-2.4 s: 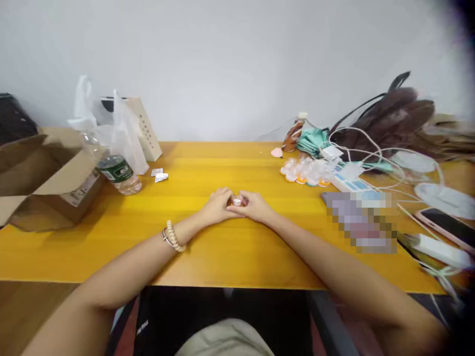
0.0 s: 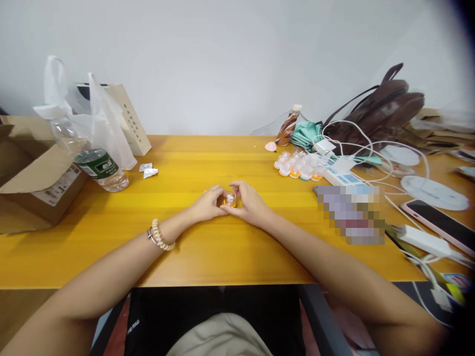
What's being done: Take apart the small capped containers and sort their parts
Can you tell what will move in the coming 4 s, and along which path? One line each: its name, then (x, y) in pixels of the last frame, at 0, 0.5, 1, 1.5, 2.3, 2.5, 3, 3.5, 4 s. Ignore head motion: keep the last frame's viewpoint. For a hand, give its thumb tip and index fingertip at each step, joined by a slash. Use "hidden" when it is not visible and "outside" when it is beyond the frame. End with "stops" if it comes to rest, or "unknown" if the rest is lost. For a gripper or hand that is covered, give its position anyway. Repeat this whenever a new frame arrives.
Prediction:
clear plastic dome cap: (230, 197) (239, 190) (239, 191) (239, 190) (253, 164) (254, 156) stops
orange disc: (229, 203) (229, 197) (238, 207) (235, 205) (230, 198) (230, 199) (228, 198) (226, 198) (230, 194)
white round base with center hole: hidden (226, 198) (238, 211) (235, 208) (230, 202) stops
left hand: (230, 209)/(228, 201) (235, 202)/(233, 195) (235, 202)/(242, 200) (234, 201)/(239, 197) (230, 200)/(233, 191) (232, 201)/(234, 193) stops
right hand: (225, 206)/(228, 187) (234, 198)/(240, 178) (238, 198)/(236, 195) (233, 197)/(233, 191) (249, 167)/(252, 164) (251, 159)/(256, 157) (245, 169)/(246, 169) (225, 192)/(228, 193) (265, 162)/(259, 160)

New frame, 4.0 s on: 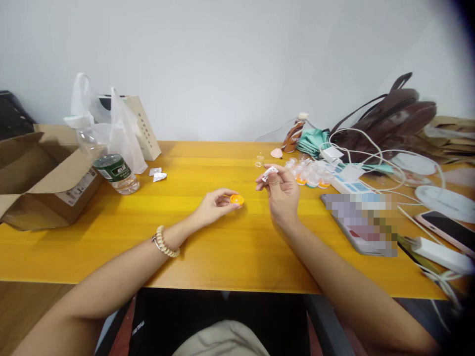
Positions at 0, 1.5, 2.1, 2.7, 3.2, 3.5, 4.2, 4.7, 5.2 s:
orange disc: (237, 200) (231, 212) stops
white round base with center hole: (237, 205) (231, 217) stops
small white patterned figure piece: hidden hidden hidden hidden (236, 197) (253, 183) (244, 177) stops
left hand: (241, 205)/(239, 196) (235, 201)/(234, 193) (229, 204)/(231, 204) (229, 204)/(231, 205) (229, 201)/(230, 202) (226, 196)/(226, 198) (225, 196)/(223, 198) (226, 192)/(225, 184) (228, 193)/(225, 192)
right hand: (272, 170)/(266, 167) (236, 197)/(236, 195) (235, 201)/(229, 199) (233, 201)/(228, 199) (237, 192)/(235, 194) (253, 179)/(253, 183) (243, 177)/(241, 182) (228, 193)/(228, 185) (231, 187)/(228, 191)

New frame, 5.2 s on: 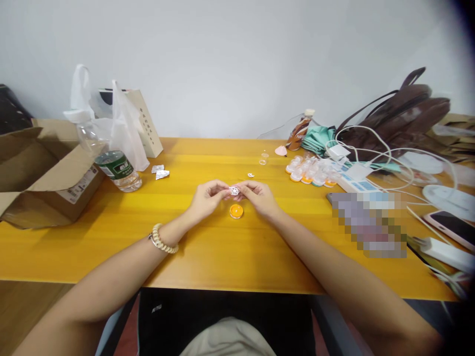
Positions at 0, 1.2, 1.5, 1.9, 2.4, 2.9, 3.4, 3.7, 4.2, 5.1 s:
small white patterned figure piece: (235, 191) (236, 195) (237, 193) (238, 193) (252, 180) (240, 176) stops
small white patterned figure piece: hidden (231, 189) (231, 187) (232, 187) (227, 183) (233, 185) (230, 186) (267, 173) (273, 176) (275, 178)
left hand: (233, 191)/(230, 191) (234, 193)/(233, 188) (236, 191)/(235, 189) (236, 193)/(235, 189) (229, 186)/(228, 182) (235, 191)/(234, 185) (234, 189)/(233, 187) (231, 186)/(229, 184) (231, 186)/(231, 187) (236, 224)/(239, 206)
right hand: (237, 185)/(233, 189) (233, 193)/(237, 194) (234, 192)/(239, 192) (235, 192)/(239, 192) (251, 178)/(254, 179) (249, 171)/(255, 175) (230, 194)/(225, 184) (266, 175)/(263, 174) (272, 174)/(270, 173) (237, 205)/(241, 199)

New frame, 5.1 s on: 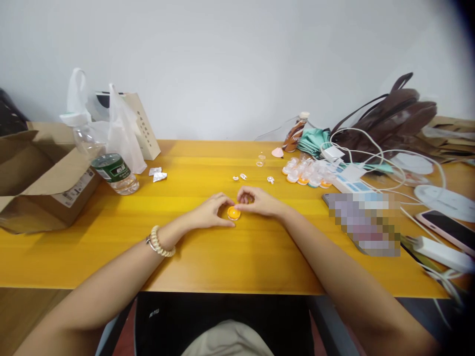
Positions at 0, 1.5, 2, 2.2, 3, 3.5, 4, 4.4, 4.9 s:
orange disc: (234, 213) (239, 192) (232, 197) (217, 185) (210, 169) stops
left hand: (234, 226)/(236, 208) (234, 210)/(234, 192) (228, 201)/(230, 202) (217, 187)/(217, 188) (239, 184)/(245, 174) (243, 193)/(250, 187) (235, 215)/(240, 200) (237, 226)/(240, 214) (232, 221)/(234, 219)
right hand: (235, 206)/(238, 201) (238, 200)/(237, 192) (231, 205)/(227, 194) (233, 198)/(230, 190) (251, 179)/(246, 178) (275, 169)/(270, 166) (272, 184)/(264, 184) (263, 184)/(259, 181) (234, 228)/(233, 216)

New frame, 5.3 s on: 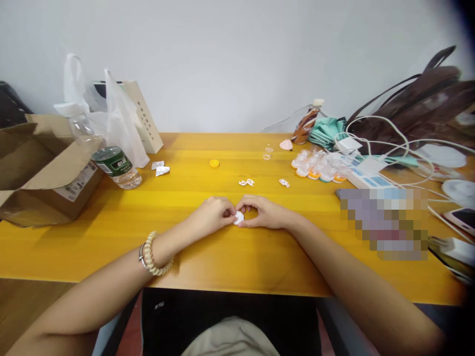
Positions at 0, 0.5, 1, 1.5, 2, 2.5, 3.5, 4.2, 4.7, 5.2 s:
orange disc: (214, 163) (214, 163) (214, 163) (214, 163) (214, 163) (214, 163) (223, 162) stops
left hand: (237, 217)/(235, 218) (218, 200)/(220, 202) (232, 208)/(236, 206) (240, 213)/(240, 213) (238, 213)/(237, 214) (207, 192)/(200, 195) (225, 175)/(228, 165) (240, 214)/(239, 212) (238, 211)/(234, 212) (239, 210)/(236, 211)

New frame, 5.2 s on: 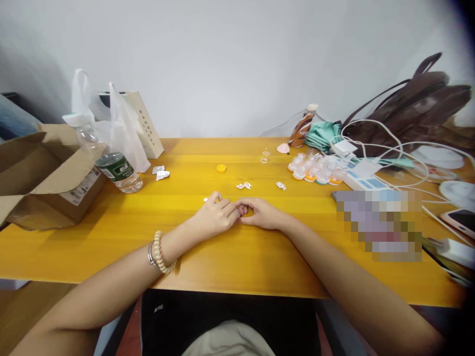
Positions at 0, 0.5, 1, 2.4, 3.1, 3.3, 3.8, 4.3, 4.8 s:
orange disc: (221, 168) (221, 168) (221, 168) (232, 167) (242, 167) stops
white round base with center hole: (234, 215) (234, 214) (235, 210) (200, 171) (206, 170) (216, 169) stops
left hand: (235, 212)/(233, 214) (192, 188)/(188, 193) (211, 195)/(212, 194) (232, 179)/(239, 175) (212, 183)/(211, 170) (222, 181)/(222, 169) (243, 219)/(244, 219) (200, 174)/(200, 174) (196, 181)/(197, 178)
right hand: (239, 219)/(234, 213) (236, 222)/(232, 213) (235, 216)/(233, 209) (236, 208)/(234, 204) (235, 207)/(233, 204) (236, 208)/(234, 205) (244, 190)/(243, 193) stops

